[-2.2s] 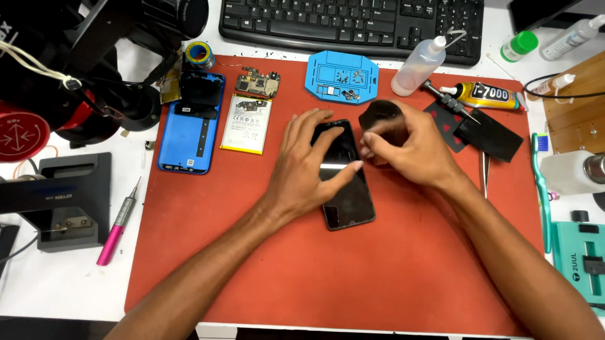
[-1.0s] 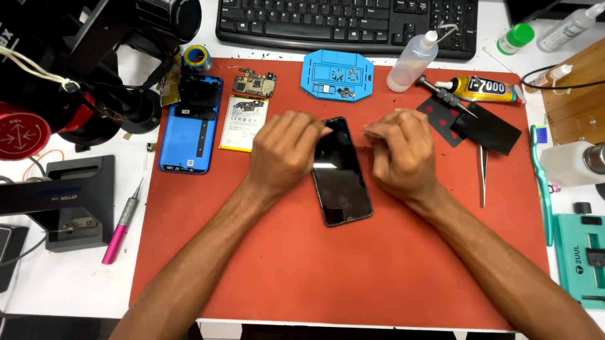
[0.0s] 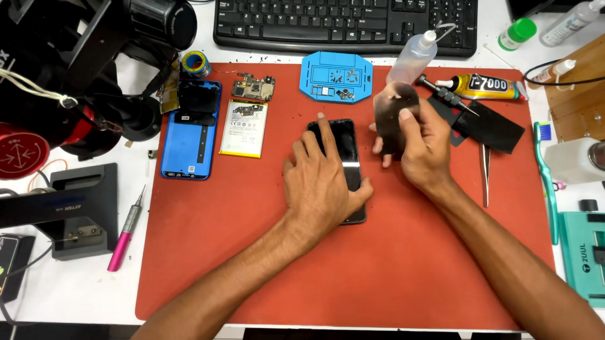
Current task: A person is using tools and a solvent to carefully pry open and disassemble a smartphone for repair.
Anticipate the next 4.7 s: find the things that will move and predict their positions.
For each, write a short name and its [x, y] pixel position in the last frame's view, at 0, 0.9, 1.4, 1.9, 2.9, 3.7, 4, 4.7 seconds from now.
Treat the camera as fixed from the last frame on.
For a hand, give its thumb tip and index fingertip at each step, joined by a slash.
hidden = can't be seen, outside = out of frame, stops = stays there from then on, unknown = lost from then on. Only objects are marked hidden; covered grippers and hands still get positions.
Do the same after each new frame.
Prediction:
black smartphone: [338, 171] [319, 164] [314, 167] [313, 167] [316, 164] [313, 156] [312, 165] [311, 164]
thin metal pry tool: [395, 119] [416, 108] [406, 114] [399, 118] [406, 142] [397, 153] [396, 157] [383, 152]
left hand: [367, 184]/[319, 116] [310, 198]/[329, 122] [330, 196]/[345, 154] [372, 207]/[355, 204] [363, 187]/[348, 144] [360, 172]/[342, 131] [360, 181]/[343, 143] [360, 182]/[346, 144]
right hand: [405, 112]/[391, 112] [423, 108]/[413, 112] [415, 98]/[401, 113] [396, 107]/[389, 114] [392, 130]/[395, 125] [378, 136]/[378, 144] [375, 142]/[374, 149] [359, 141]/[364, 146]

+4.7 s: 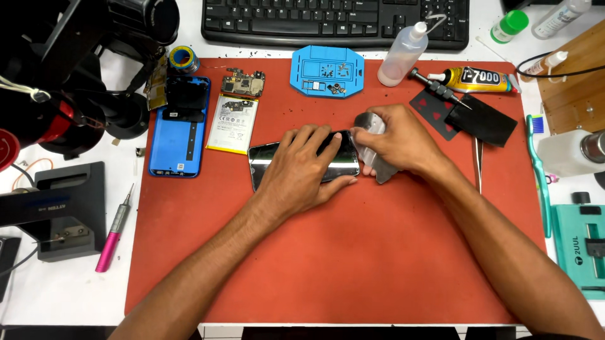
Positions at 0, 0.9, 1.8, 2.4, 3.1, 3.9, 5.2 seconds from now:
thin metal pry tool: [376, 147] [375, 147] [375, 155] [372, 159] [370, 154] stops
right hand: [352, 136]/[356, 142] [357, 133]/[359, 147] [361, 142]/[364, 143] [360, 143]/[362, 143] [362, 131]/[366, 140] [362, 130]/[363, 135] [360, 123]/[363, 133]

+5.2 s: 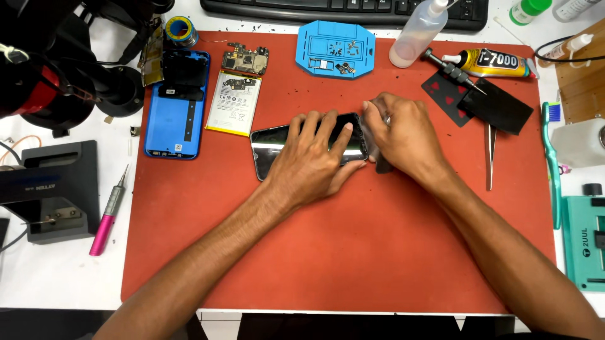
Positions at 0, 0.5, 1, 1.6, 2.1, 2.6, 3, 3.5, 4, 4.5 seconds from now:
translucent solvent squeeze bottle: [418, 33] [418, 33] [418, 33] [418, 33] [418, 33] [414, 62] [425, 80] [439, 88] [433, 88] [433, 88]
left hand: [361, 162]/[349, 127] [363, 163]/[350, 128] [363, 162]/[349, 129] [364, 161]/[347, 122] [368, 81]/[350, 89] [428, 31]/[430, 28] [419, 58]/[429, 35] [379, 105]/[386, 99] stops
right hand: [368, 107]/[370, 118] [371, 134]/[392, 145] [376, 131]/[386, 148] [381, 112]/[394, 136] [416, 52]/[459, 14] [414, 76]/[431, 38] [412, 91]/[429, 53] [432, 92]/[431, 78] [427, 95]/[425, 81] [423, 96]/[422, 82]

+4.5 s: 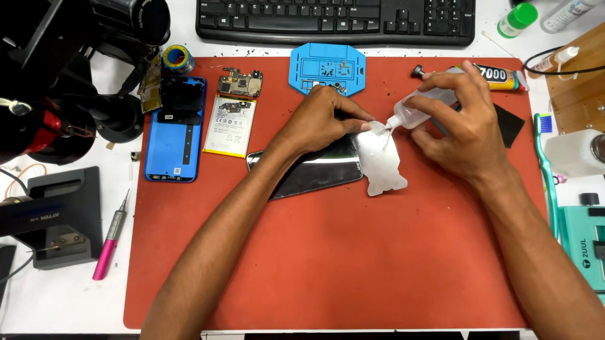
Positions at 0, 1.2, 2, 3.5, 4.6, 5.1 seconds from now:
translucent solvent squeeze bottle: [423, 106] [423, 113] [419, 120] [410, 114] [405, 117] [403, 113]
left hand: [370, 127]/[377, 120] [370, 127]/[375, 122] [370, 127]/[376, 121] [374, 94]/[385, 79] [432, 109]/[426, 108] [402, 78]/[406, 82]
right hand: [413, 115]/[411, 103] [415, 122]/[410, 112] [410, 128]/[405, 123] [397, 130]/[420, 94] [399, 123]/[415, 100] [389, 130]/[409, 90]

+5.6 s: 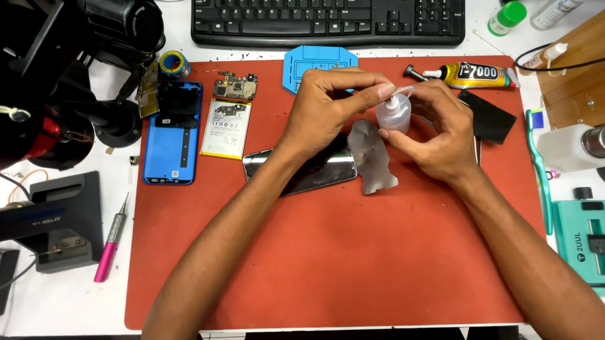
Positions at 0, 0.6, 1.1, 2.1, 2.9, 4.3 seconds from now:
translucent solvent squeeze bottle: [393, 112] [395, 111] [409, 64] [396, 54] stops
left hand: [390, 90]/[393, 92] [396, 93]/[398, 94] [402, 88]/[411, 55] [352, 172]/[327, 139] [352, 185]/[330, 137] [352, 186]/[330, 139]
right hand: [382, 131]/[400, 93] [381, 129]/[400, 93] [404, 74]/[429, 38] [361, 146]/[379, 159] [358, 141]/[367, 153] [365, 139]/[372, 158]

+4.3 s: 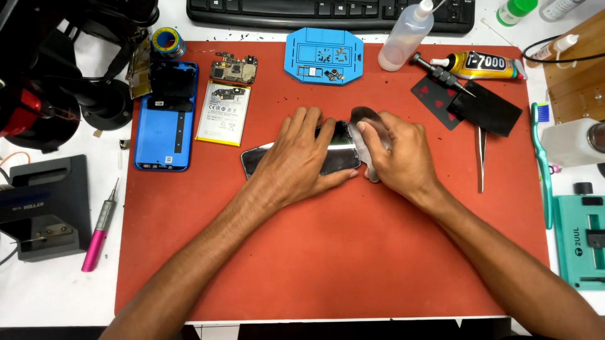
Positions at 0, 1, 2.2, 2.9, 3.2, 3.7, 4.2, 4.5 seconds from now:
black smartphone: [302, 156] [302, 158] [305, 169] [301, 169] [303, 165] [311, 151] stops
thin metal pry tool: [369, 144] [368, 137] [377, 140] [381, 155] [382, 158] [383, 167] [380, 164] [371, 156]
left hand: [354, 174]/[332, 125] [352, 180]/[332, 127] [352, 195]/[336, 141] [350, 209]/[314, 120] [361, 198]/[289, 118] [355, 196]/[308, 106] [353, 194]/[315, 99] [352, 195]/[314, 97]
right hand: [369, 127]/[376, 146] [370, 119]/[367, 126] [372, 133]/[372, 141] [364, 152]/[378, 165] [367, 157]/[383, 171] [369, 170]/[387, 177] [365, 163]/[385, 174] [357, 154]/[386, 166]

